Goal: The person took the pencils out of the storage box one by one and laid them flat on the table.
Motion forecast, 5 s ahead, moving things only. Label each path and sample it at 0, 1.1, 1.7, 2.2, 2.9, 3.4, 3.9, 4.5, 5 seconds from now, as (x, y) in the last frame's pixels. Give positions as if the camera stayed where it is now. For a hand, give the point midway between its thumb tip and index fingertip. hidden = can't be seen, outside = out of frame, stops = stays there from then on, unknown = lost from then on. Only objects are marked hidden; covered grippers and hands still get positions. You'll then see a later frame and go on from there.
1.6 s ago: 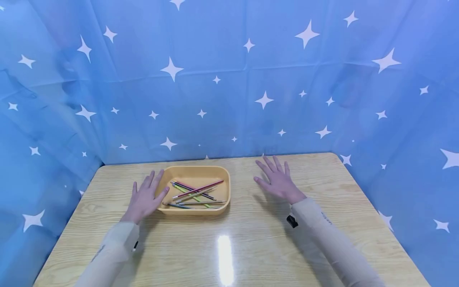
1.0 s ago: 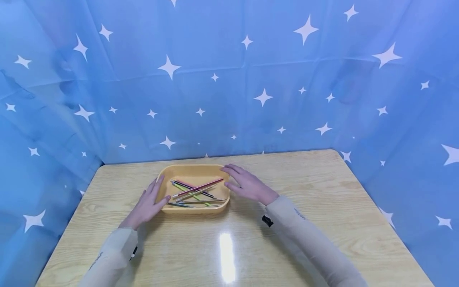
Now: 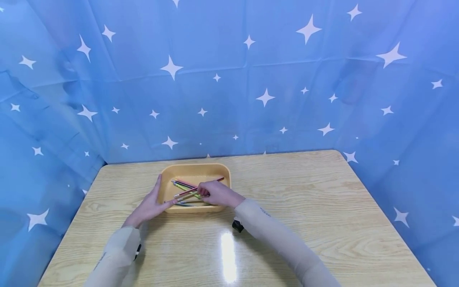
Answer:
natural wood pencil: (196, 202) (200, 201) (206, 189) (239, 181) (275, 189) (278, 190) stops
right hand: (205, 197) (203, 200) (208, 186) (240, 176) (278, 183) (282, 184) (283, 185) (285, 182) (270, 181)

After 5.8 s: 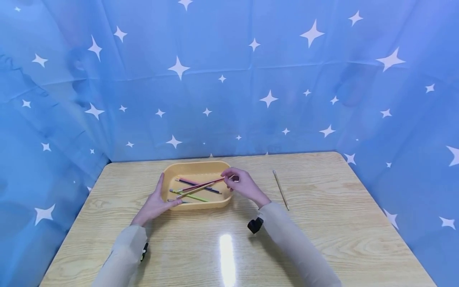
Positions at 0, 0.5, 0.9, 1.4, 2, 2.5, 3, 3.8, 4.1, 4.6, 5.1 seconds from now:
red and black striped pencil: (203, 185) (203, 185) (203, 185) (202, 185) (202, 185) (203, 187) (202, 186) (201, 179) (206, 174) (219, 174) (239, 179)
right hand: (228, 179) (212, 183) (207, 185) (202, 186) (203, 184) (207, 186) (205, 183) (204, 178) (210, 172) (222, 172) (242, 176)

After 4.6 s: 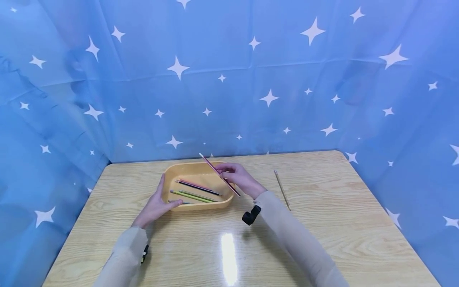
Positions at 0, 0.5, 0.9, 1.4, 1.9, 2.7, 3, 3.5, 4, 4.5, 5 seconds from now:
red and black striped pencil: (219, 175) (240, 179) (256, 185) (277, 183) (288, 185) stops
right hand: (223, 173) (243, 177) (260, 182) (281, 179) (292, 180) (293, 183) (292, 183) (292, 185) (292, 180) (269, 174) (242, 174)

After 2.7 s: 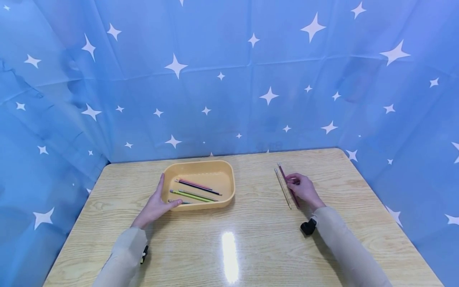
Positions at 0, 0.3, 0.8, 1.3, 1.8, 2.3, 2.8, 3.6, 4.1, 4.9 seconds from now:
right hand: (293, 181) (293, 181) (292, 183) (293, 178) (269, 172) (242, 173) (223, 175) (207, 180) (200, 179) (202, 184)

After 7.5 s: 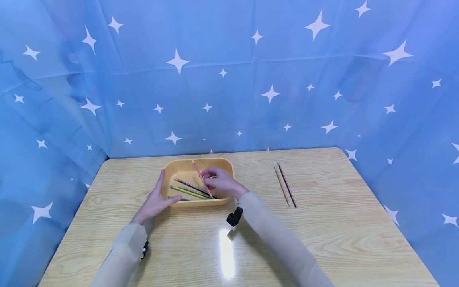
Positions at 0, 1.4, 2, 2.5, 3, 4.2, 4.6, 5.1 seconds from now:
pink pencil: (202, 179) (248, 189) (280, 186) (291, 184) stops
right hand: (207, 180) (254, 189) (284, 184) (296, 183) (297, 182) (298, 182) (298, 181) (294, 173)

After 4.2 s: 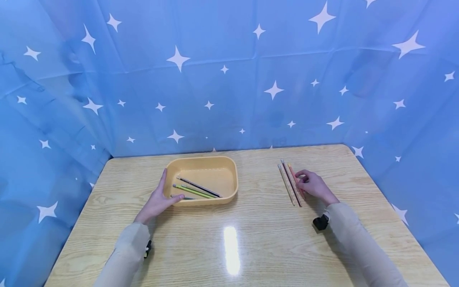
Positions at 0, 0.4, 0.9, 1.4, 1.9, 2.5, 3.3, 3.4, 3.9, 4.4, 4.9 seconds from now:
right hand: (302, 180) (302, 180) (298, 172) (266, 167) (240, 168) (220, 172) (205, 182) stops

